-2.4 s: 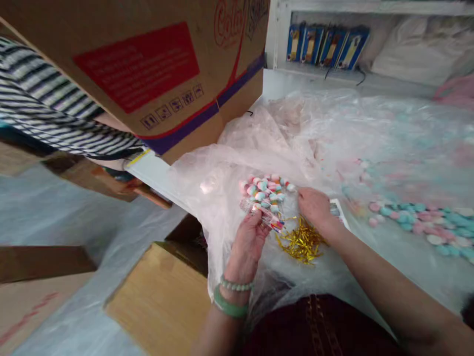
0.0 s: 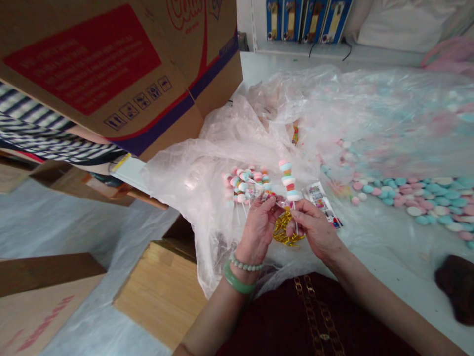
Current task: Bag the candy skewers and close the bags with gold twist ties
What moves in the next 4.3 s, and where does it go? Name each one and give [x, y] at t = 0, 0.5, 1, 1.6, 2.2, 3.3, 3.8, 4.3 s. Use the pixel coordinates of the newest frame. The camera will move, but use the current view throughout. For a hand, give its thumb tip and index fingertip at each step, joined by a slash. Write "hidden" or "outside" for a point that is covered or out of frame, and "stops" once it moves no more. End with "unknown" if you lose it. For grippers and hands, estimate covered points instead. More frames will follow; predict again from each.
pastel marshmallow candy skewer: [289, 185] [288, 186] [302, 202] [297, 210] [290, 211] [279, 211] [284, 207] [283, 210]
left hand: [276, 197]/[274, 197] [274, 196]/[274, 200] [258, 190]/[258, 190] [258, 188]/[259, 187] [270, 192]/[270, 195] [269, 192]/[271, 194] [276, 194]/[276, 196] [277, 197]/[273, 197]
right hand: [292, 210]/[295, 216] [289, 214]/[291, 218] [322, 226]/[324, 232] [325, 232]/[319, 232] [312, 228]/[314, 235] [296, 229]/[297, 234] [302, 223]/[304, 231] [305, 229]/[303, 236]

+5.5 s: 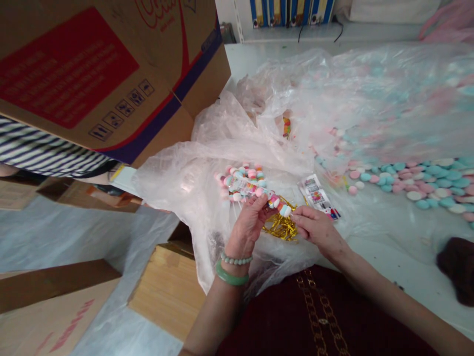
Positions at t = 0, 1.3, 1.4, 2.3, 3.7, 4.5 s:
pastel marshmallow candy skewer: [276, 203] [270, 206] [268, 207] [274, 204] [277, 213] [273, 212]
left hand: [268, 193]/[271, 195] [261, 187]/[265, 192] [260, 186]/[266, 191] [262, 187]/[266, 190] [263, 190]/[265, 193] [258, 190]/[265, 196]
right hand: [292, 216]/[295, 224] [289, 225]/[291, 231] [286, 228]/[290, 233] [288, 225]/[288, 231] [294, 227]/[299, 234] [293, 225]/[291, 232]

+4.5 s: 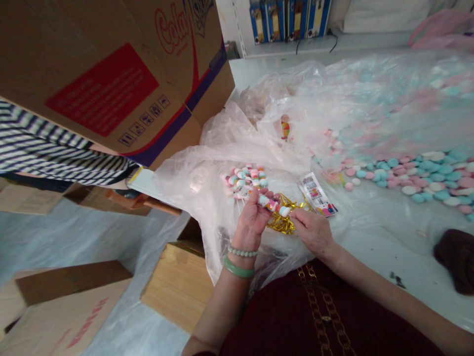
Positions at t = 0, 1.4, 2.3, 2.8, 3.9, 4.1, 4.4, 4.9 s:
pastel marshmallow candy skewer: [273, 206] [269, 203] [271, 199] [273, 190] [272, 194] stops
clear printed candy bag: [255, 197] [251, 193] [258, 189] [266, 186] [261, 189] stops
left hand: [258, 186]/[265, 191] [253, 185]/[255, 187] [268, 187]/[271, 193] [276, 188]/[279, 190] [266, 183]/[268, 186] [266, 183]/[270, 187] [271, 184]/[275, 190] [263, 183]/[266, 186]
right hand: [291, 217]/[290, 224] [286, 215]/[289, 218] [288, 215]/[285, 219] [286, 206]/[287, 215] [283, 205]/[286, 209] [282, 205]/[285, 211] [285, 207]/[289, 211] [282, 208]/[285, 212]

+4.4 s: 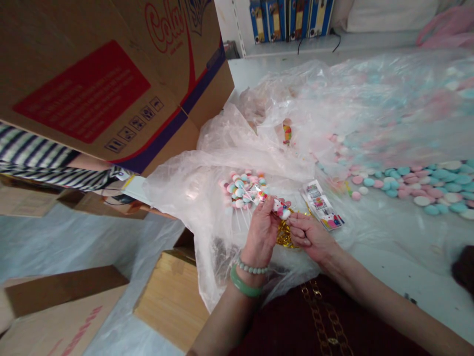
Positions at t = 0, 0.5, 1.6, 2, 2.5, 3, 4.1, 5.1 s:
left hand: [273, 195]/[278, 202] [265, 194]/[268, 196] [268, 193]/[271, 200] [279, 197]/[283, 206] [275, 194]/[272, 198] [269, 194]/[266, 195] [277, 196]/[280, 200] [273, 194]/[279, 199]

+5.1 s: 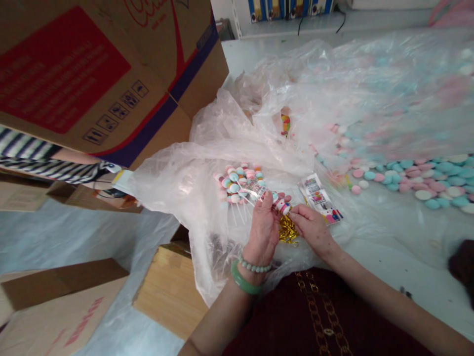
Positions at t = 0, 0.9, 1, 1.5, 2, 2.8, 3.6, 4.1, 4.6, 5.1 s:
pastel marshmallow candy skewer: [276, 201] [277, 194] [276, 197] [276, 200] [276, 201] [274, 193] [276, 197] [270, 203] [267, 208] [285, 210]
clear printed candy bag: [267, 196] [269, 188] [268, 190] [270, 192] [272, 194] [271, 189] [273, 195] [267, 199] [264, 206] [285, 204]
left hand: [269, 189]/[275, 195] [273, 194]/[276, 199] [270, 190]/[277, 193] [277, 191]/[278, 196] [284, 194]/[282, 200] [278, 192]/[283, 196] [291, 200]/[287, 206] [287, 210]/[290, 217] [291, 210]/[294, 211] [290, 225]/[296, 239]
right hand: [288, 214]/[291, 223] [290, 210]/[292, 219] [289, 212]/[291, 220] [294, 207]/[291, 210] [288, 210]/[291, 216] [290, 210]/[291, 221] [296, 209]/[294, 194] [295, 227]/[287, 226] [289, 222]/[288, 230] [283, 222]/[281, 215]

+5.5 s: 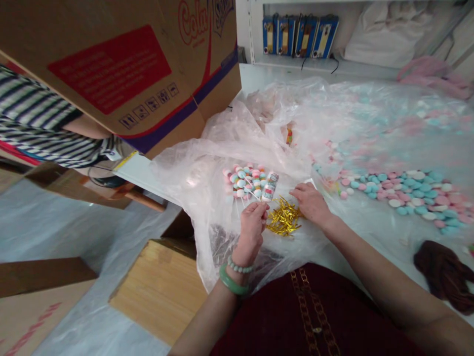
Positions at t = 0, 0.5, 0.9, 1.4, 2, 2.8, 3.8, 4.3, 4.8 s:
pastel marshmallow candy skewer: [269, 192] [279, 188] [291, 192] [289, 193] [303, 265] [268, 223] hidden hidden hidden
clear printed candy bag: [270, 187] [280, 184] [292, 189] [291, 190] [308, 273] [270, 222] hidden hidden hidden
gold twist tie: hidden [284, 202] [281, 201] [283, 203] [285, 231] [276, 225] hidden hidden hidden
clear printed candy bag: hidden hidden hidden hidden hidden hidden [313, 200] [282, 205] [249, 211]
left hand: [268, 204]/[268, 212] [278, 203]/[275, 207] [289, 205]/[283, 215] [288, 203]/[283, 215] [289, 235]/[279, 236] [276, 231]/[282, 225] [199, 214]/[195, 210] [290, 205]/[293, 209] [250, 205]/[253, 204]
right hand: [297, 198]/[288, 199] [286, 205]/[276, 202] [291, 208]/[279, 205] [285, 206]/[291, 207] [292, 237]/[293, 243] [276, 218]/[280, 225] [325, 195]/[323, 196] [287, 203]/[290, 214] [267, 194]/[269, 196]

